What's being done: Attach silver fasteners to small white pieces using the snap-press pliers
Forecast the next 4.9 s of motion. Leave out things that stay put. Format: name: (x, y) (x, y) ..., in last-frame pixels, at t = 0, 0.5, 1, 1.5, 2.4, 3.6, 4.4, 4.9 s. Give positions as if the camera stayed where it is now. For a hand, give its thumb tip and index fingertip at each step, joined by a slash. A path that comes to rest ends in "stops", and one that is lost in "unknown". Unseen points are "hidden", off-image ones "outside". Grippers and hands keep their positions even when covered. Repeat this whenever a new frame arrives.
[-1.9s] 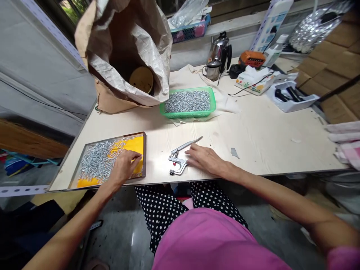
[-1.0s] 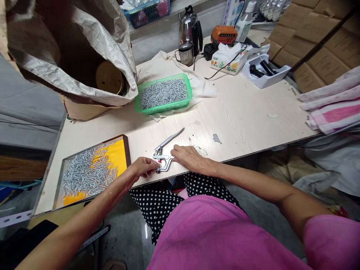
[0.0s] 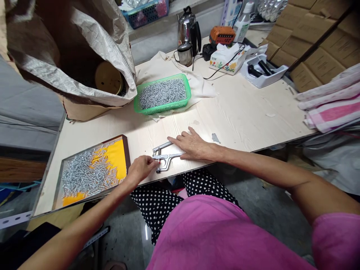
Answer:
silver snap-press pliers: (164, 156) (175, 150) (175, 146) (163, 152) (162, 158) (165, 154) stops
left hand: (163, 162)/(154, 168) (178, 154)/(178, 144) (179, 151)/(177, 142) (194, 166)/(194, 153) (109, 167)/(111, 170) (162, 160)/(158, 167) (163, 161)/(156, 169) (166, 161)/(156, 169)
right hand: (181, 156)/(168, 138) (185, 154)/(182, 144) (182, 149)/(181, 141) (177, 130)/(177, 130) (147, 109)/(146, 111) (179, 157)/(178, 154) stops

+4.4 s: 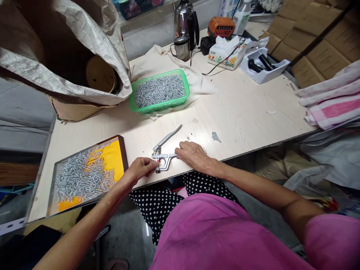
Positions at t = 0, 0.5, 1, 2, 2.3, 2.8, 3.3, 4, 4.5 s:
silver snap-press pliers: (165, 155) (165, 155) (164, 157) (165, 161) (165, 161) (166, 160) (177, 152) (161, 151) (156, 158)
left hand: (162, 163)/(155, 170) (165, 163)/(155, 171) (161, 167)/(158, 171) (165, 170)/(159, 176) (164, 171)/(159, 176) (161, 167)/(158, 171) (178, 159)/(179, 144) (183, 162)/(182, 149) (192, 169)/(190, 156)
right hand: (178, 155)/(179, 155) (178, 155)/(179, 156) (179, 156)/(178, 161) (179, 163)/(169, 134) (180, 161)/(171, 140) (179, 159)/(179, 148) (185, 159)/(180, 145) (179, 147)/(176, 137) (161, 152)/(160, 152)

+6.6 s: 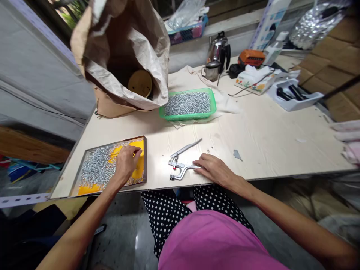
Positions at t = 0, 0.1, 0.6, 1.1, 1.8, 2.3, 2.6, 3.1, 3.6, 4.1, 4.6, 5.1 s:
silver snap-press pliers: (180, 164) (181, 164) (182, 163) (183, 163) (185, 164) (192, 164) (199, 160) (200, 155) (189, 161) (178, 165) (180, 165) (176, 159)
small silver fastener: (142, 152) (156, 157) (174, 169) (176, 171) (176, 172) hidden hidden hidden hidden hidden hidden hidden
left hand: (142, 150)/(142, 152) (155, 157)/(155, 158) (175, 170)/(172, 173) (181, 172)/(172, 178) (182, 173)/(173, 178) (189, 167)/(190, 152) (193, 166)/(195, 150) (193, 157)/(190, 157) (200, 188)/(199, 168) (173, 181)/(170, 175) (180, 185)/(181, 174) (144, 171)/(145, 167)
right hand: (195, 169)/(193, 166) (192, 170)/(193, 168) (193, 163)/(193, 167) (193, 164)/(191, 167) (194, 167)/(186, 147) (196, 169)/(188, 146) (198, 167)/(197, 152) (194, 156)/(196, 156) (188, 154)/(182, 147) (176, 151)/(174, 152) (179, 145)/(178, 146) (165, 172)/(166, 173)

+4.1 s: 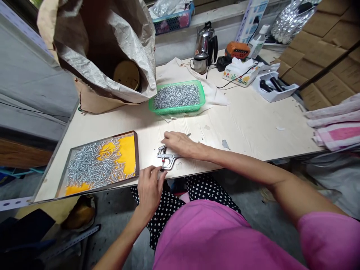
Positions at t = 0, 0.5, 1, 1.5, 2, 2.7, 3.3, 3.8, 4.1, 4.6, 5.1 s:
silver snap-press pliers: (166, 155) (169, 154) (163, 148) (163, 148) (171, 151) (174, 153) (175, 153) (172, 155) (173, 154) (182, 148) (181, 145)
small silver fastener: hidden hidden hidden hidden (152, 155) (163, 161) (164, 164) (163, 165) hidden hidden hidden
left hand: (165, 173)/(162, 168) (172, 177)/(172, 166) (134, 166)/(136, 162) (116, 154)/(116, 158) (152, 153)/(151, 154) (167, 161)/(161, 167) (168, 165)/(161, 170) (168, 164)/(161, 170) (165, 159)/(162, 158) (180, 154)/(178, 145) (180, 149)/(178, 142)
right hand: (167, 145)/(165, 146) (170, 138)/(169, 140) (157, 166)/(157, 167) (170, 111)/(164, 104) (186, 156)/(182, 157) (186, 152)/(183, 156) (180, 157)/(179, 151) (179, 156)/(175, 139) (180, 155)/(180, 145) (184, 154)/(183, 145) (183, 149)/(181, 142)

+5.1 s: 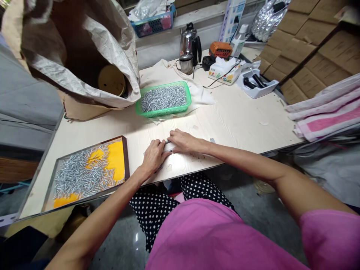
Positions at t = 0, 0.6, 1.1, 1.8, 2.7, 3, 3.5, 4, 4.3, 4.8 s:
silver snap-press pliers: (167, 148) (153, 158) (143, 157) (143, 157) (154, 158) (154, 159) (156, 160) stops
small silver fastener: hidden hidden hidden hidden (145, 167) (150, 168) (151, 168) (153, 169) stops
left hand: (170, 151)/(167, 145) (185, 170)/(183, 155) (184, 188)/(187, 181) (121, 158)/(124, 160) (144, 168)/(144, 170) (150, 168)/(150, 171) (153, 169)/(150, 175) (158, 170)/(149, 177) (159, 171)/(148, 178) (160, 172)/(149, 180)
right hand: (172, 151)/(171, 144) (166, 134)/(167, 134) (145, 171)/(148, 170) (157, 131)/(155, 129) (169, 157)/(170, 160) (167, 158)/(169, 162) (167, 158)/(169, 161) (168, 158)/(170, 161) (168, 158)/(169, 162) (169, 163)/(160, 143)

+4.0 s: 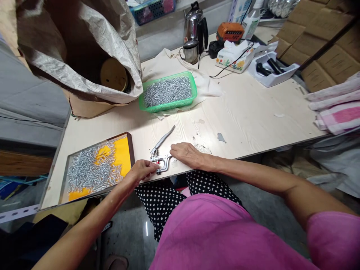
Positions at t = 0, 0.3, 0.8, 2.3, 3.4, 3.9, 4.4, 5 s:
silver snap-press pliers: (161, 157) (162, 157) (163, 158) (168, 147) (160, 146) (163, 156) stops
left hand: (163, 166)/(154, 173) (165, 167)/(154, 174) (165, 168)/(155, 175) (172, 153)/(170, 143) (191, 169)/(190, 157) (122, 148)/(128, 149) (127, 152)/(129, 156) (139, 158)/(139, 157)
right hand: (173, 154)/(175, 157) (173, 154)/(174, 157) (175, 158)/(164, 139) (176, 151)/(176, 142) (148, 171)/(150, 172) (152, 86)/(146, 78) (170, 158)/(170, 159) (172, 156)/(174, 157)

